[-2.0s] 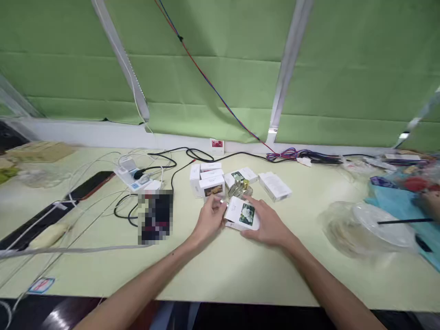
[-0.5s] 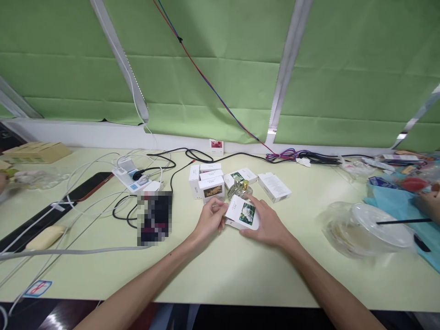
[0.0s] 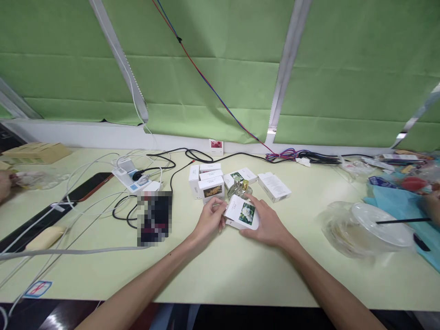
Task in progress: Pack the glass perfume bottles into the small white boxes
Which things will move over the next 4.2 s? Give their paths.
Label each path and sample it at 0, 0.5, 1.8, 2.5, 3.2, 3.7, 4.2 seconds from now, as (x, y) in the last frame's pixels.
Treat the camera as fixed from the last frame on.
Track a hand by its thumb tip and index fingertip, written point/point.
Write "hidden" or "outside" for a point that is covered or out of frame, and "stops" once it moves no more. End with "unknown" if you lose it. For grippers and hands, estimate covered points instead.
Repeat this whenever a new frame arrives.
left hand: (231, 201)/(224, 208) (230, 201)/(224, 207) (233, 204)/(228, 210) (231, 203)/(229, 212) (232, 202)/(231, 215) (232, 201)/(231, 217) (230, 199)/(227, 219)

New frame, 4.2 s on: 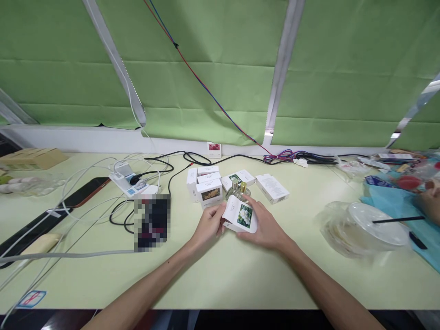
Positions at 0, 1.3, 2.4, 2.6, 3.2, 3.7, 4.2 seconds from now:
left hand: (228, 201)/(226, 221) (228, 223)/(239, 212) (233, 228)/(243, 213) (233, 226)/(242, 211) (234, 225)/(241, 213) (238, 232)/(245, 213) (238, 231)/(246, 214)

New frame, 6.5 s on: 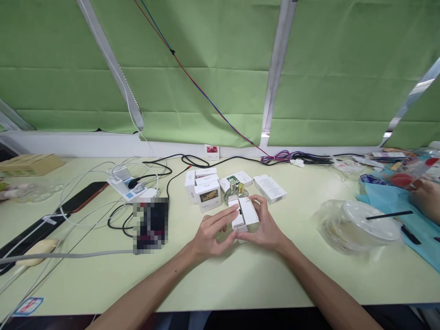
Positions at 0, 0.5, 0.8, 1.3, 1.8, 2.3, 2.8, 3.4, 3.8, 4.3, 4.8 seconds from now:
left hand: (234, 230)/(240, 214) (236, 231)/(241, 215) (238, 233)/(241, 216) (242, 234)/(243, 223) (242, 234)/(244, 224) (240, 233)/(242, 223) (232, 224)/(238, 218) (236, 221)/(231, 198) (236, 221)/(236, 202) (237, 221)/(238, 208) (241, 221)/(241, 209)

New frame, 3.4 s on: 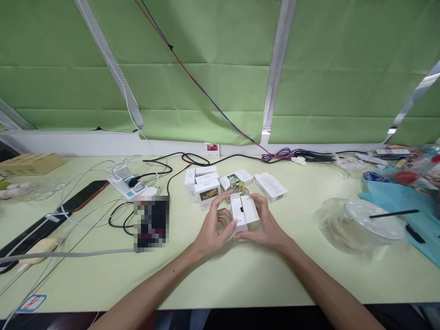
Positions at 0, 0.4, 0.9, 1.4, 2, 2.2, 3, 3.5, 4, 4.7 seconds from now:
left hand: (236, 220)/(231, 197) (236, 220)/(236, 200) (237, 219)/(238, 206) (241, 219)/(242, 207) (243, 225)/(241, 204) (244, 228)/(241, 204) (243, 230)/(240, 213) stops
right hand: (236, 239)/(248, 198) (236, 238)/(248, 196) (236, 238)/(246, 196) (237, 233)/(241, 194) (239, 231)/(239, 198) (240, 230)/(239, 199) (242, 231)/(235, 203) stops

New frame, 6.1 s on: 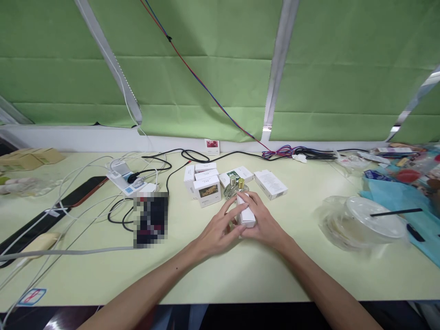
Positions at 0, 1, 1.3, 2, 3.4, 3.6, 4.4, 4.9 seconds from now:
white box with green floral picture: (245, 212) (245, 212) (245, 212) (245, 212) (245, 211) (245, 212) (240, 212) (233, 212)
left hand: (242, 226)/(246, 205) (242, 227)/(246, 204) (242, 226)/(247, 205) (242, 226)/(247, 206) (242, 225)/(246, 207) (242, 225)/(245, 208) (239, 224)/(241, 206) (228, 215)/(236, 201)
right hand: (242, 228)/(235, 193) (241, 228)/(235, 194) (242, 228)/(235, 194) (242, 228)/(235, 194) (243, 228)/(234, 195) (241, 228)/(234, 195) (238, 232)/(242, 189) (235, 227)/(244, 188)

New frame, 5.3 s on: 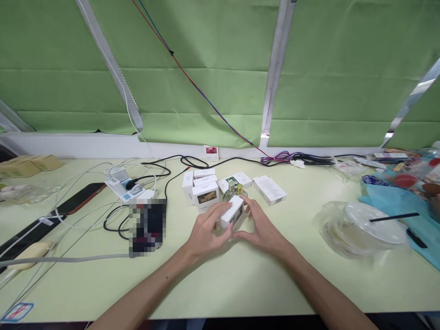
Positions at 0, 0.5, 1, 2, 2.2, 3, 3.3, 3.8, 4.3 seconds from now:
white box with green floral picture: (232, 214) (220, 214) (208, 211) (207, 204) stops
white box with orange floral picture: (269, 190) (269, 190) (269, 190) (269, 190) (269, 190) (268, 190) (268, 189) (273, 177) (261, 176)
left hand: (229, 222)/(233, 206) (214, 216)/(218, 203) (203, 208)/(210, 202) (210, 209)/(214, 195) (209, 209)/(213, 194) (214, 206)/(213, 196) (229, 230)/(238, 231) (235, 237)/(239, 243) (236, 233)/(242, 230)
right hand: (233, 234)/(238, 197) (237, 228)/(236, 201) (238, 227)/(234, 207) (240, 224)/(235, 209) (246, 216)/(242, 201) (268, 199)/(277, 186) (268, 199)/(278, 185) (280, 186)/(283, 184) (282, 184)/(270, 184)

